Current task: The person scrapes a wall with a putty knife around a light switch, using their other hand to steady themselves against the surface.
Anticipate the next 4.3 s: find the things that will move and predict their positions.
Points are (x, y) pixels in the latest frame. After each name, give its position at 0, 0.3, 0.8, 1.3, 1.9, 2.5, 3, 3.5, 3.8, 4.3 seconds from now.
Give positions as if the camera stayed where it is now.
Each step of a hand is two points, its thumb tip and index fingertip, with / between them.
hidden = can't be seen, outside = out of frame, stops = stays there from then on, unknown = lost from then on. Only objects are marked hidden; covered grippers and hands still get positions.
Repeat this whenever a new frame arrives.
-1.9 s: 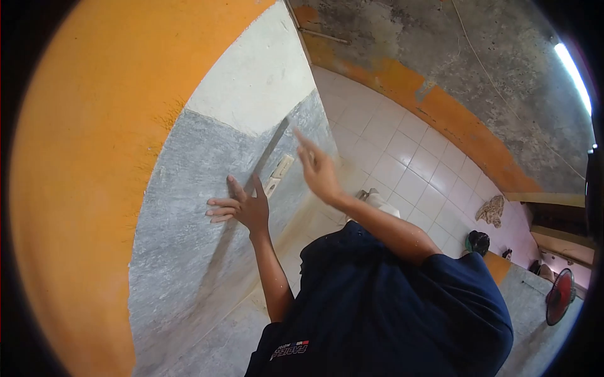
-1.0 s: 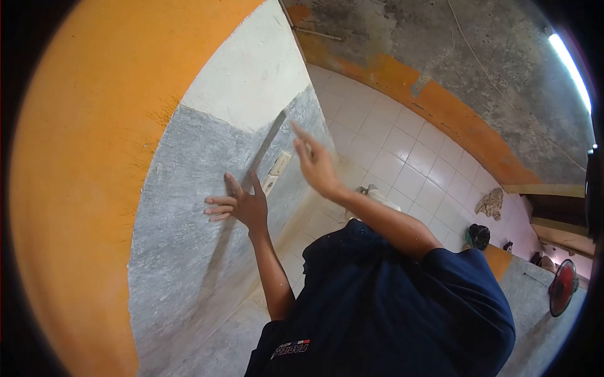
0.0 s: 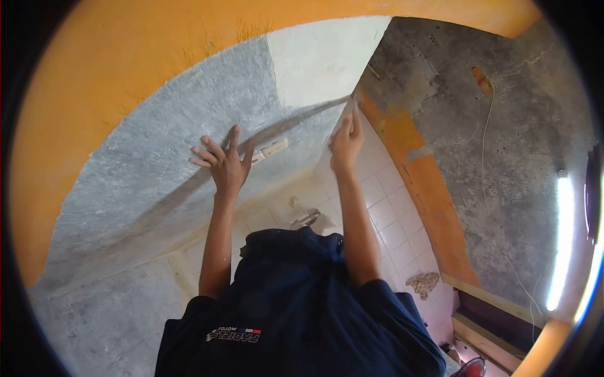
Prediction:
putty knife with pale yellow handle: (354, 113) (328, 126) (334, 132) (342, 123) (338, 124) (337, 125) (342, 122) (339, 122) (343, 122) (335, 122)
left hand: (252, 142)/(238, 126) (255, 142)/(236, 124) (253, 145)/(227, 128) stops
right hand: (345, 117)/(352, 106) (322, 134)/(332, 118) (327, 142)/(334, 130) (334, 135)/(340, 121) (328, 136)/(334, 121) (330, 135)/(339, 118) (336, 132)/(342, 116) (332, 134)/(338, 118) (336, 132)/(346, 114) (327, 131)/(341, 115)

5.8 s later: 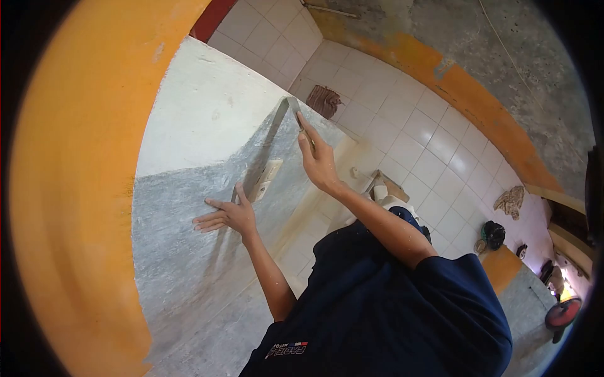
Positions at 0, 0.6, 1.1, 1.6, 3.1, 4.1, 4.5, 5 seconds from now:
putty knife with pale yellow handle: (301, 123) (296, 131) (294, 122) (307, 126) (302, 129) (301, 116) (305, 126) (299, 100)
right hand: (301, 137)/(301, 116) (297, 147)/(296, 128) (298, 139)/(296, 121) (305, 139)/(304, 121) (300, 136)/(300, 125) (302, 130)/(302, 121) (305, 134)/(304, 122) (297, 117)/(297, 111)

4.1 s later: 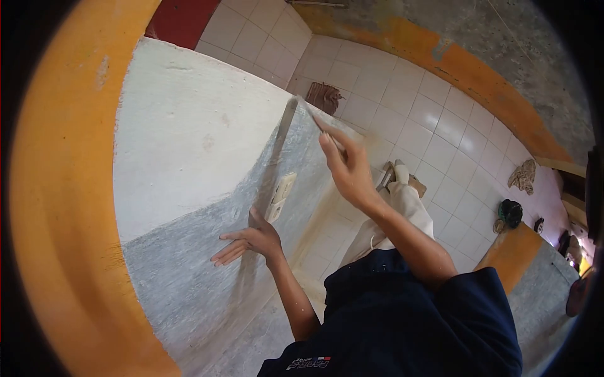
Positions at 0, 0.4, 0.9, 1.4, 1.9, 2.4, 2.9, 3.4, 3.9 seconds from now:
putty knife with pale yellow handle: (318, 123) (324, 135) (312, 103) (320, 131) (307, 188) (261, 212) (257, 223) (251, 231) (260, 215)
left hand: (255, 206)/(216, 240) (255, 205)/(216, 238) (256, 207)/(217, 240) (255, 206)/(217, 238) (258, 207)/(220, 235) (236, 238)/(206, 245) (236, 230)/(213, 232) (240, 230)/(210, 236) (241, 224)/(211, 231)
right hand: (322, 142)/(319, 129) (326, 146)/(322, 130) (313, 125)/(311, 118) (325, 143)/(321, 128) (311, 202)/(308, 176) (269, 231)/(258, 205) (257, 234)/(254, 201) (250, 246)/(247, 212) (255, 232)/(255, 198)

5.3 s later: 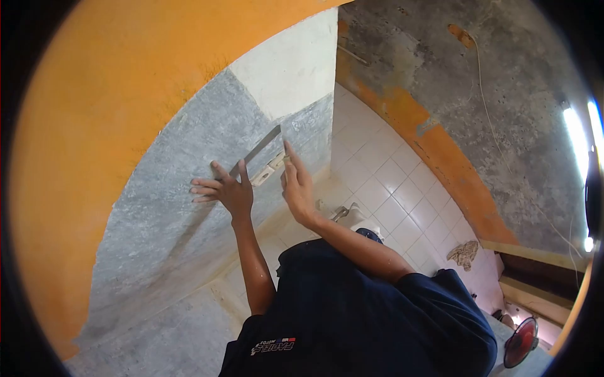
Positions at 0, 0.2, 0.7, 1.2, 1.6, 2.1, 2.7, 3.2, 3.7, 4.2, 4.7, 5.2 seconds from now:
putty knife with pale yellow handle: (286, 152) (315, 130) (282, 152) (293, 142) (289, 148) (306, 139) (279, 177) (274, 153) (298, 137) (279, 161) (304, 161) (341, 111)
right hand: (286, 161)/(288, 142) (310, 138)/(316, 123) (279, 161)/(282, 142) (290, 152)/(296, 134) (285, 152)/(289, 136) (302, 148)/(305, 130) (322, 168)/(323, 146) (352, 153)/(348, 149) (342, 151)/(337, 149) (330, 153)/(323, 152) (307, 162)/(300, 163) (333, 114)/(342, 103)

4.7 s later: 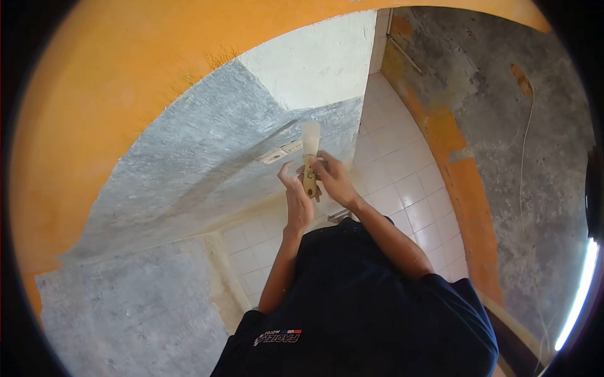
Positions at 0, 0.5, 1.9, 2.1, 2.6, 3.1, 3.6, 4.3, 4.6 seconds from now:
putty knife with pale yellow handle: (310, 158) (362, 119) (291, 146) (308, 138) (299, 142) (331, 138) (299, 140) (286, 145) (301, 138)
left hand: (292, 177)/(296, 163) (233, 168)/(227, 149) (231, 107)/(232, 94) (232, 107)/(232, 94) (234, 106)/(239, 95) stops
right hand: (311, 160)/(306, 158) (352, 121)/(367, 111) (281, 157)/(297, 133) (300, 146)/(316, 126) (293, 152)/(308, 127) (318, 151)/(327, 135) (295, 147)/(306, 130) (280, 155)/(290, 137) (296, 144)/(308, 128)

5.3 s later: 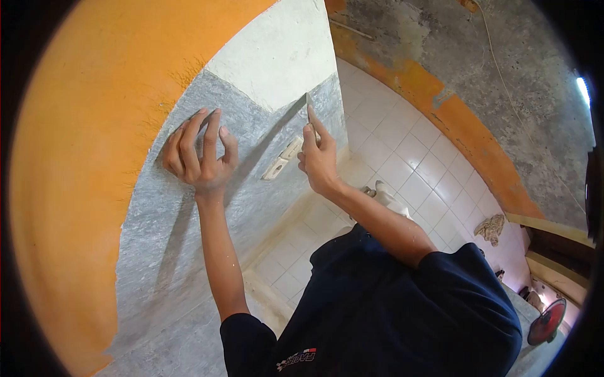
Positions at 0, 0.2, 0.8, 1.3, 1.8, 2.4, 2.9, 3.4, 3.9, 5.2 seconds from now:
putty knife with pale yellow handle: (311, 121) (301, 129) (305, 125) (293, 140) (294, 135) (292, 141) (294, 135) (304, 135) (316, 118) (328, 109)
right hand: (305, 127)/(308, 110) (295, 140)/(297, 119) (298, 136)/(300, 114) (288, 150)/(289, 127) (289, 146)/(293, 121) (287, 150)/(289, 125) (289, 145)/(292, 120) (299, 143)/(303, 120) (311, 129)/(313, 108) (322, 119)/(326, 99)

